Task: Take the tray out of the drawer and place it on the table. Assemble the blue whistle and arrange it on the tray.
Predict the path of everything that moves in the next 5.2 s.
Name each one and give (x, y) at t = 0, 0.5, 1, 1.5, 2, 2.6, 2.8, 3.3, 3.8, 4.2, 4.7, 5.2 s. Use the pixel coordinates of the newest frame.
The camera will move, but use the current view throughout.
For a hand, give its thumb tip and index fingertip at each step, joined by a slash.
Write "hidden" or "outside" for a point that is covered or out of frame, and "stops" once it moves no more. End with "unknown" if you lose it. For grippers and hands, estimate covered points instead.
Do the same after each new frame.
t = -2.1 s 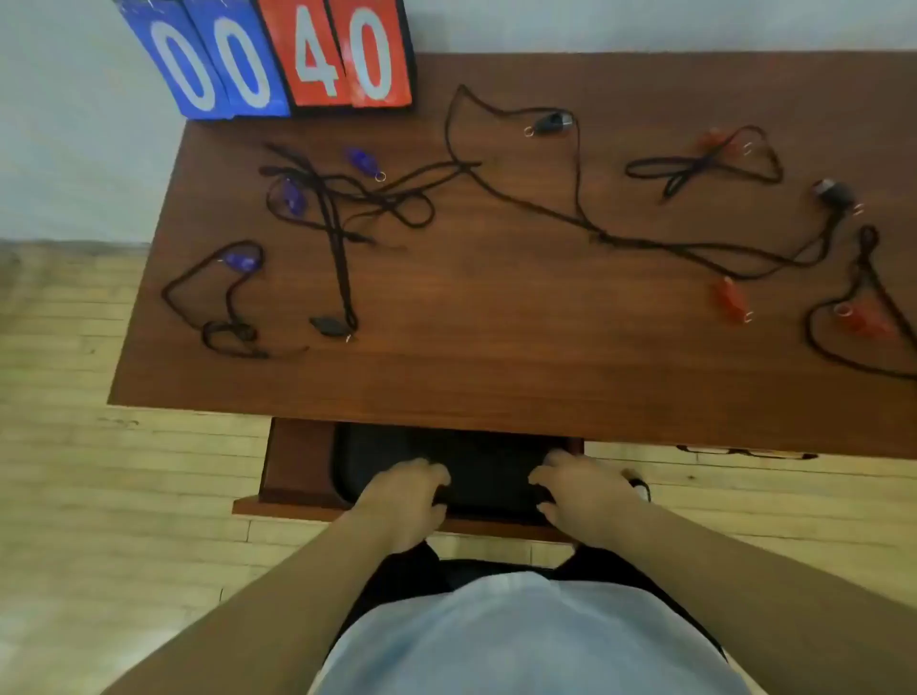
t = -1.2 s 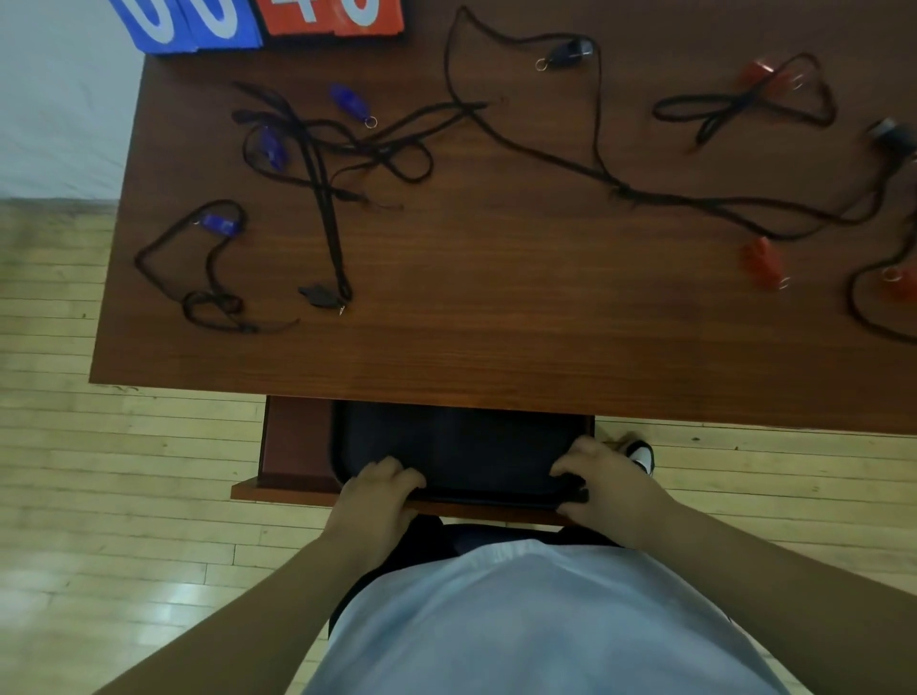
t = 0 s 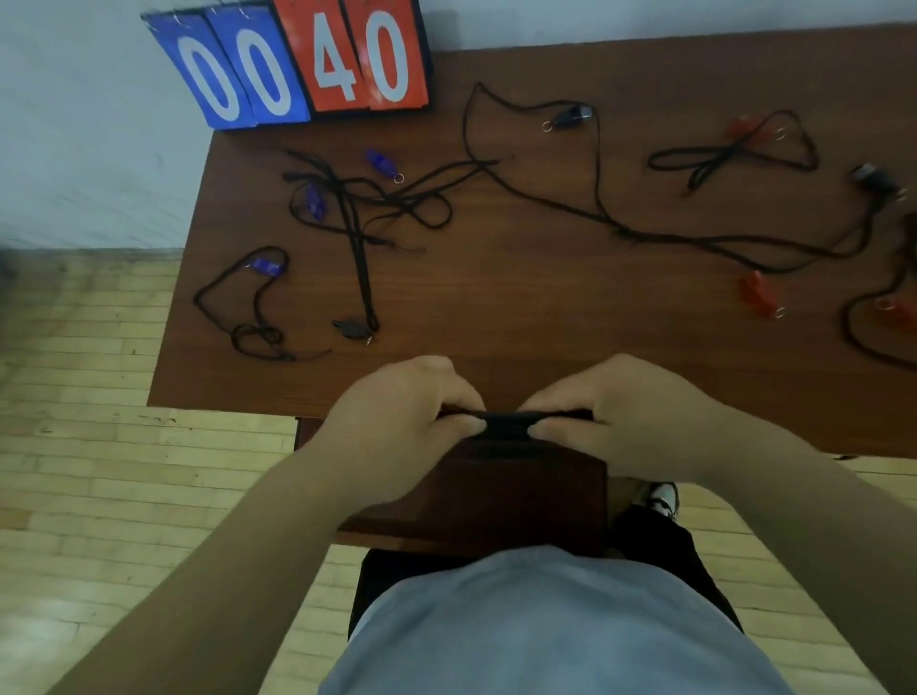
black plastic tray: (504, 433) (573, 264) (562, 340) (556, 334) (568, 334) stops
blue whistle: (265, 267) (265, 267) (265, 267) (265, 267) (265, 267) (265, 267) (272, 273) (366, 252) (545, 302) (555, 319) stops
black whistle: (351, 328) (351, 328) (351, 328) (351, 328) (351, 328) (351, 328) (345, 322) (487, 271) (603, 294) (607, 296) (606, 284) (597, 283)
left hand: (486, 409)/(496, 415) (544, 280)/(572, 256) (519, 438)/(529, 427) (514, 417)/(510, 396) (502, 406)/(498, 368) (272, 282)/(252, 251) (274, 279)/(270, 259) (377, 263)/(375, 240) (560, 318)/(551, 290) (573, 315)/(588, 273) (583, 316)/(612, 281) (579, 312)/(609, 273)
right hand: (531, 420)/(505, 414) (633, 296)/(589, 263) (571, 440)/(553, 425) (556, 425)/(547, 406) (543, 410)/(535, 377) (328, 333)/(320, 305) (325, 321)/(322, 310) (460, 284)/(456, 261) (598, 328)/(585, 276) (612, 329)/(618, 288) (612, 306)/(612, 293) (602, 303)/(603, 285)

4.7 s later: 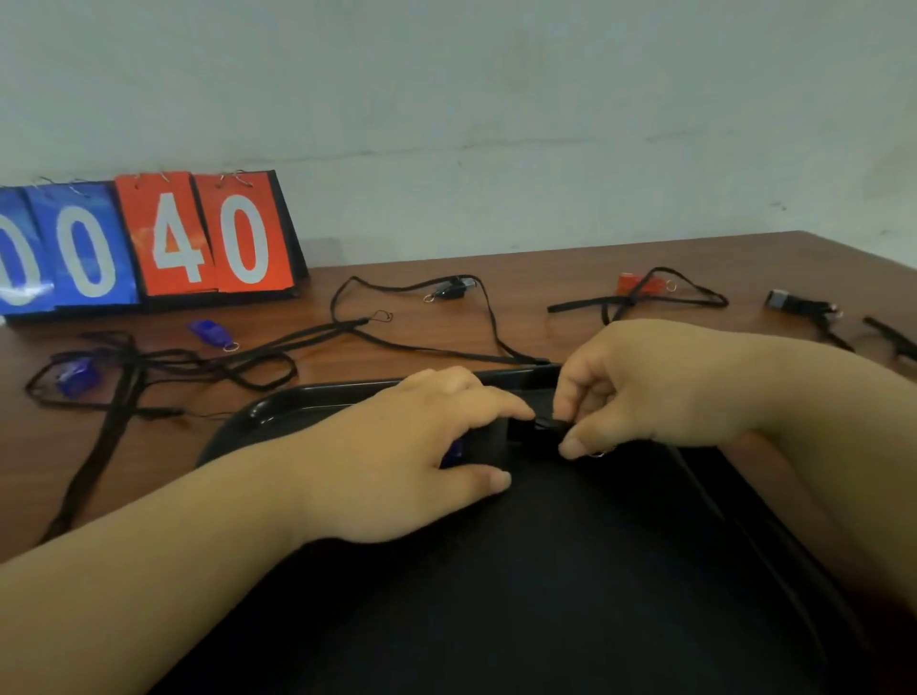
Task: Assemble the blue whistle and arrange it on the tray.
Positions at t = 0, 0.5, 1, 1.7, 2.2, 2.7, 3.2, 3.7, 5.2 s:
blue whistle: (454, 450) (454, 450) (454, 450) (449, 429) (499, 416) (493, 350) (486, 327) (493, 336) (524, 421)
black whistle: (542, 433) (526, 431) (529, 417) (530, 415) (603, 379) hidden hidden hidden hidden
left hand: (513, 473)/(546, 402) (505, 468)/(537, 395) (505, 466)/(526, 384) (459, 443)/(483, 409) (497, 429)/(526, 394) (488, 364)/(491, 330) (479, 314)/(478, 305) (487, 327)/(472, 312) (507, 422)/(536, 397)
right hand: (561, 451)/(554, 430) (542, 449)/(535, 419) (531, 430)/(530, 418) (540, 434)/(540, 406) (597, 393)/(594, 366) (509, 394)/(517, 363) (501, 374)/(517, 298) (516, 369)/(488, 296) (543, 443)/(555, 438)

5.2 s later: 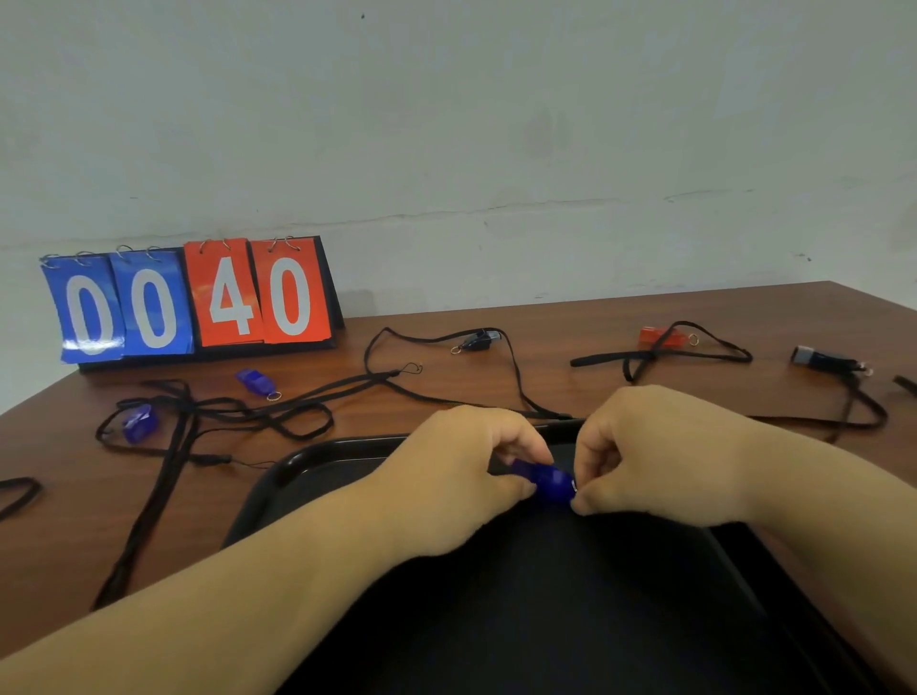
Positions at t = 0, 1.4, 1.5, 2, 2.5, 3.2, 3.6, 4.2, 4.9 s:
blue whistle: (547, 481) (599, 447) (600, 446) (582, 442) stops
red whistle: hidden hidden hidden (774, 473) (774, 473) (788, 485) (810, 463) (440, 469) (394, 490)
red whistle: outside outside outside outside outside outside outside (560, 439) (482, 472)
left hand: (530, 480)/(558, 457) (582, 513)/(594, 419) (585, 514)/(596, 418) (593, 514)/(592, 408) (875, 563)/(813, 419) (857, 498)/(861, 462) (879, 473)/(878, 452) (460, 489)/(488, 479) (436, 518)/(444, 469)
right hand: (565, 503)/(578, 498) (634, 446)/(607, 422) (635, 450)/(610, 422) (638, 451)/(616, 401) outside/(909, 417) outside outside (546, 460)/(544, 449) (470, 498)/(435, 451)

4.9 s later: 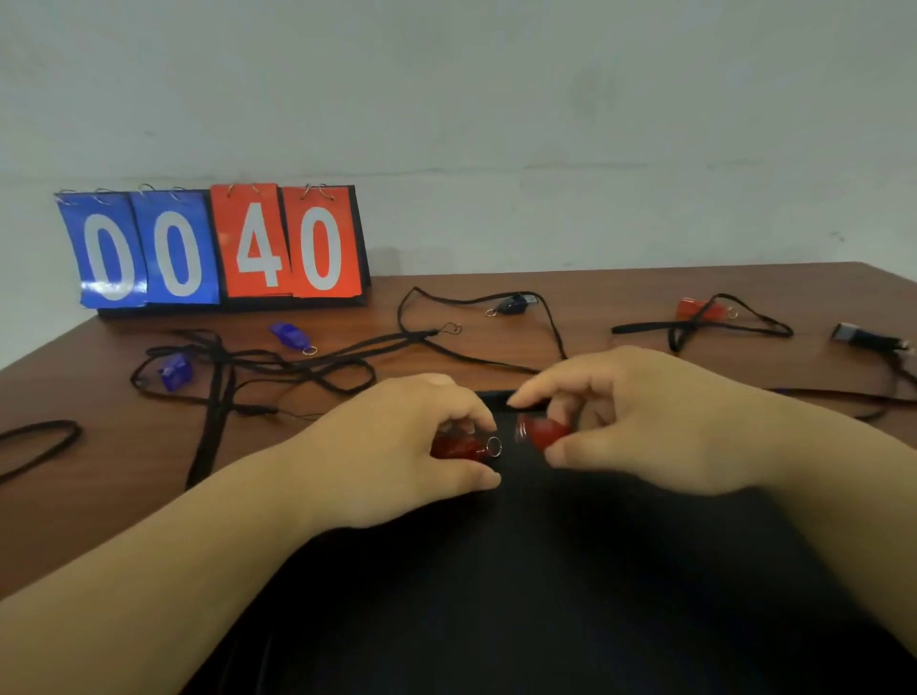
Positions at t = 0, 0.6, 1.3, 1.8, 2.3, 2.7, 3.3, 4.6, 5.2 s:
red whistle: (458, 446) (461, 456) (461, 456) (461, 456) (461, 456) (461, 456) (485, 453) (566, 420) (571, 409)
red whistle: (546, 431) (515, 399) (582, 374) (597, 426) (599, 412) (596, 405) hidden (608, 409) (608, 409)
left hand: (507, 474)/(507, 427) (496, 399)/(510, 384) (578, 381)/(586, 365) (582, 426)/(604, 406) (586, 421)/(608, 381) (587, 394)/(598, 346) (462, 462)/(458, 452) (551, 424)/(556, 402) (564, 413)/(565, 378)
right hand: (543, 455)/(505, 408) (519, 428)/(520, 397) (599, 398)/(600, 384) (611, 456)/(612, 404) (614, 439)/(624, 392) (602, 425)/(603, 370) (502, 471)/(466, 431) (567, 461)/(570, 358) (574, 433)/(579, 387)

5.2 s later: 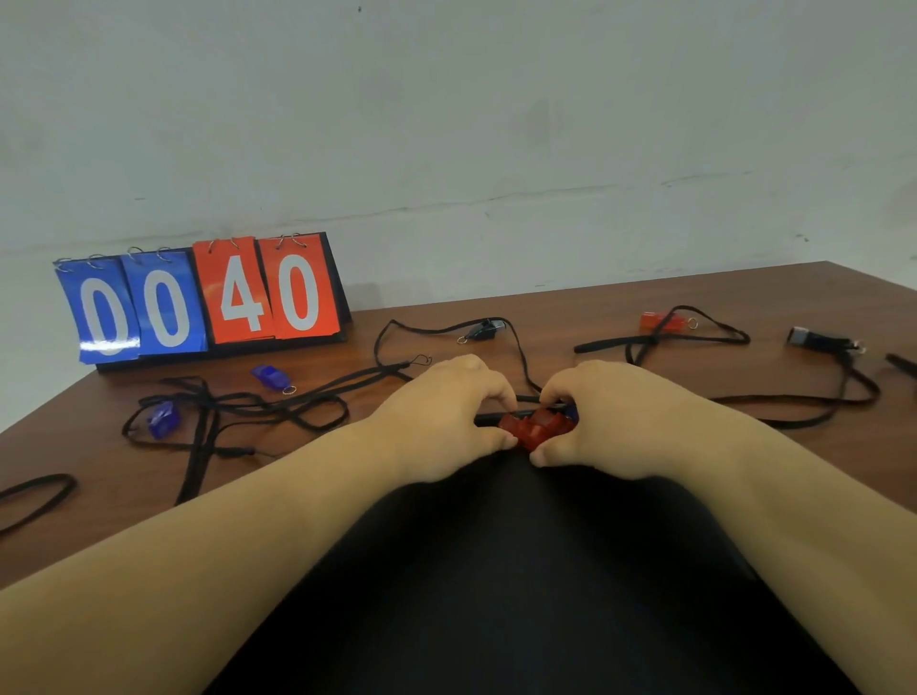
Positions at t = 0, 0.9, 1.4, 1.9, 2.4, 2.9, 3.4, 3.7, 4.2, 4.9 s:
red whistle: (662, 324) (662, 324) (664, 321) (665, 318) (641, 307) (604, 245) (620, 301) (635, 326) (630, 327) hidden
black whistle: (481, 331) (481, 331) (481, 331) (492, 332) (498, 316) (480, 259) (423, 361) (423, 393) (442, 431) (443, 438)
black lanyard: (658, 337) (658, 337) (658, 337) (658, 337) (636, 338) (629, 316) (580, 358) (574, 381) stops
long black lanyard: (521, 358) (521, 358) (521, 358) (521, 358) (542, 364) (529, 346) stops
left hand: (517, 436)/(520, 402) (498, 449)/(507, 398) (512, 336)/(502, 295) (491, 334)/(494, 320) (499, 320)/(505, 300) (481, 255)/(509, 228) (437, 351)/(435, 326) (434, 384)/(430, 362) (463, 427)/(453, 403) (462, 435)/(454, 410)
right hand: (525, 455)/(535, 409) (534, 456)/(533, 383) (636, 310)/(631, 276) (653, 322)/(645, 312) (629, 326)/(617, 304) (601, 241)/(597, 213) (617, 301)/(628, 302) (640, 309)/(639, 312) (615, 342)/(640, 331) (626, 350)/(601, 359)

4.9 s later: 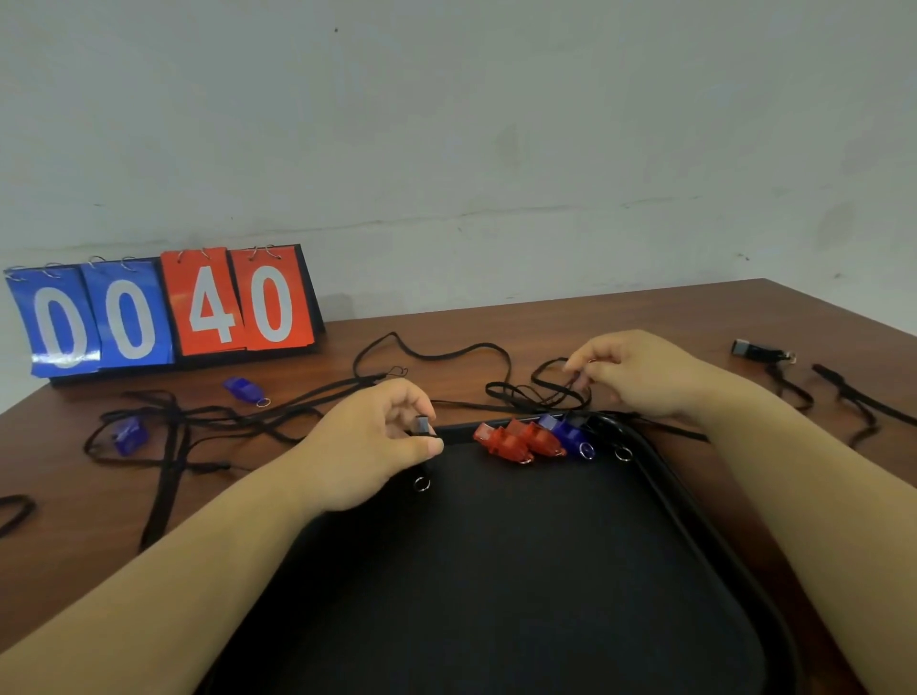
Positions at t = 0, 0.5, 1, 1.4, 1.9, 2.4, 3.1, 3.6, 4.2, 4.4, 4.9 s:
red whistle: hidden hidden hidden (587, 367) (509, 450) (480, 442) (470, 450) (469, 472) (468, 468) (468, 460) (464, 454)
black whistle: (423, 449) (424, 446) (432, 450) (438, 454) (453, 481) (449, 502) stops
black lanyard: (540, 393) (544, 390) (517, 376) stops
left hand: (440, 445)/(432, 421) (438, 441)/(423, 423) (446, 445)/(437, 436) (451, 448)/(444, 439) (457, 485)/(458, 470) (476, 470)/(468, 430) (457, 438)/(464, 437) (451, 445)/(466, 435) (448, 450)/(465, 452) (451, 446)/(470, 438) (453, 452)/(464, 416)
right hand: (592, 362)/(569, 370) (578, 379)/(579, 381) (573, 383)/(543, 340) (572, 384)/(542, 338) (486, 453)/(475, 424) (468, 425)/(486, 417) (478, 465)/(486, 454) (483, 487)/(496, 466) (487, 480)/(488, 468) (484, 474)/(485, 449) (484, 468)/(484, 428)

